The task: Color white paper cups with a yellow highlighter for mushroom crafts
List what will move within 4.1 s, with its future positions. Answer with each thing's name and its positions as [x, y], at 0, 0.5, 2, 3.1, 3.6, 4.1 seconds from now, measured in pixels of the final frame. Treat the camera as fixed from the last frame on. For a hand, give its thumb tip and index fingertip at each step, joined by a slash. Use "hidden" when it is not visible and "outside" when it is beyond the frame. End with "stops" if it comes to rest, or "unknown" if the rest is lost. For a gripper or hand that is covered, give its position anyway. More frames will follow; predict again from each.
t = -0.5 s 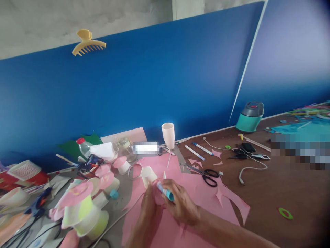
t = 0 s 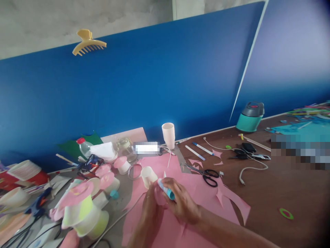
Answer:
glue stick with a blue end: [167, 190] [164, 195] [167, 199] [169, 192] [169, 192] [167, 187]
pink paper circle: [159, 194] [158, 197] [160, 201] [161, 195] [161, 191] [161, 194]
left hand: [159, 182]/[163, 182] [155, 180]/[161, 182] [165, 185]/[168, 187] [159, 182]/[163, 181] [157, 182]/[162, 180] [157, 183]/[160, 179]
right hand: [168, 193]/[162, 186] [165, 199]/[159, 192] [170, 205]/[162, 203] [172, 194]/[164, 193] [174, 194]/[168, 194] [168, 191]/[162, 186]

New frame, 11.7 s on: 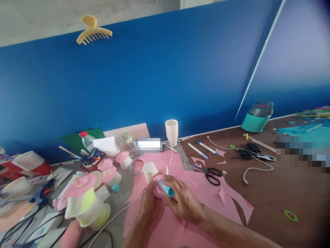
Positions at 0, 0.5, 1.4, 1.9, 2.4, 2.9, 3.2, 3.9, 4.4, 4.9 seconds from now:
glue stick with a blue end: [166, 188] [171, 180] [173, 179] [176, 190] [181, 197] [181, 167] [170, 182] [174, 177] [171, 179] [169, 184]
left hand: [155, 176]/[161, 171] [155, 174]/[160, 171] [156, 175]/[164, 172] [149, 174]/[155, 168] unknown
right hand: [168, 192]/[161, 184] [171, 183]/[167, 177] [174, 182]/[171, 178] [173, 188]/[166, 184] [175, 191]/[167, 189] [178, 165]/[176, 162] [168, 185]/[165, 176] [172, 182]/[169, 175] [171, 182]/[167, 175] [168, 189]/[163, 183]

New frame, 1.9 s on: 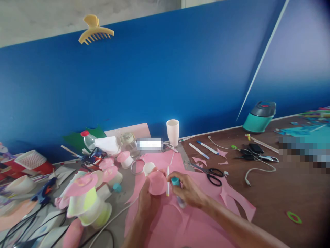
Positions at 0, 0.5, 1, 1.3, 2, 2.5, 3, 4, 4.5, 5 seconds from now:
glue stick with a blue end: [178, 190] [183, 196] [182, 166] [171, 182] [175, 177] [173, 179] [170, 184] [179, 171] [174, 178] [172, 183]
pink paper circle: [157, 183] [160, 185] [166, 185] [165, 186] [165, 184] [166, 187] [166, 190] [169, 187] [167, 187] [165, 185]
right hand: [175, 187]/[168, 183] [177, 191]/[168, 189] [180, 165]/[177, 162] [170, 184]/[167, 176] [174, 182]/[171, 175] [172, 182]/[169, 175] [169, 189]/[165, 182] [177, 176]/[175, 171] [174, 180]/[170, 174] [171, 186]/[166, 180]

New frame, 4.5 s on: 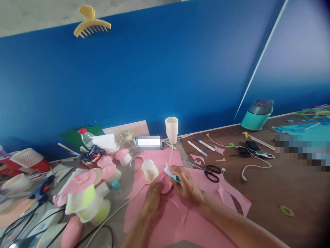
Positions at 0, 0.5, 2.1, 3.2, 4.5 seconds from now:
glue stick with a blue end: [173, 175] [171, 180] [186, 193] [173, 176] [177, 175]
pink paper circle: [166, 184] [163, 182] [166, 187] [165, 184] [174, 189]
right hand: [173, 177]/[169, 171] [170, 183]/[165, 177] [173, 185]/[175, 185] [172, 178]/[169, 172] [175, 178]/[177, 176]

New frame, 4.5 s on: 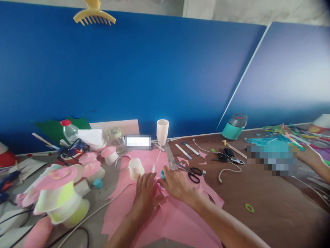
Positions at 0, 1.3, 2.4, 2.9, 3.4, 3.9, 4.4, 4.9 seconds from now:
glue stick with a blue end: [163, 175] [164, 182] [167, 177] [162, 182] [170, 187] [167, 185] [172, 189] [171, 183]
pink paper circle: [159, 189] [161, 189] [164, 191] [159, 189] [166, 195] [166, 193] [167, 191] [165, 186]
left hand: [161, 193]/[158, 175] [154, 191]/[161, 191] [160, 194]/[164, 187] [151, 194]/[163, 189] [157, 199]/[165, 192] [163, 199]/[165, 188] [154, 194]/[161, 195] [158, 200]/[168, 194]
right hand: [161, 178]/[163, 176] [166, 185]/[164, 183] [162, 178]/[169, 176] [163, 184]/[159, 182] [166, 187]/[171, 182] [168, 187]/[166, 183] [176, 192]/[170, 190] [171, 186]/[167, 184]

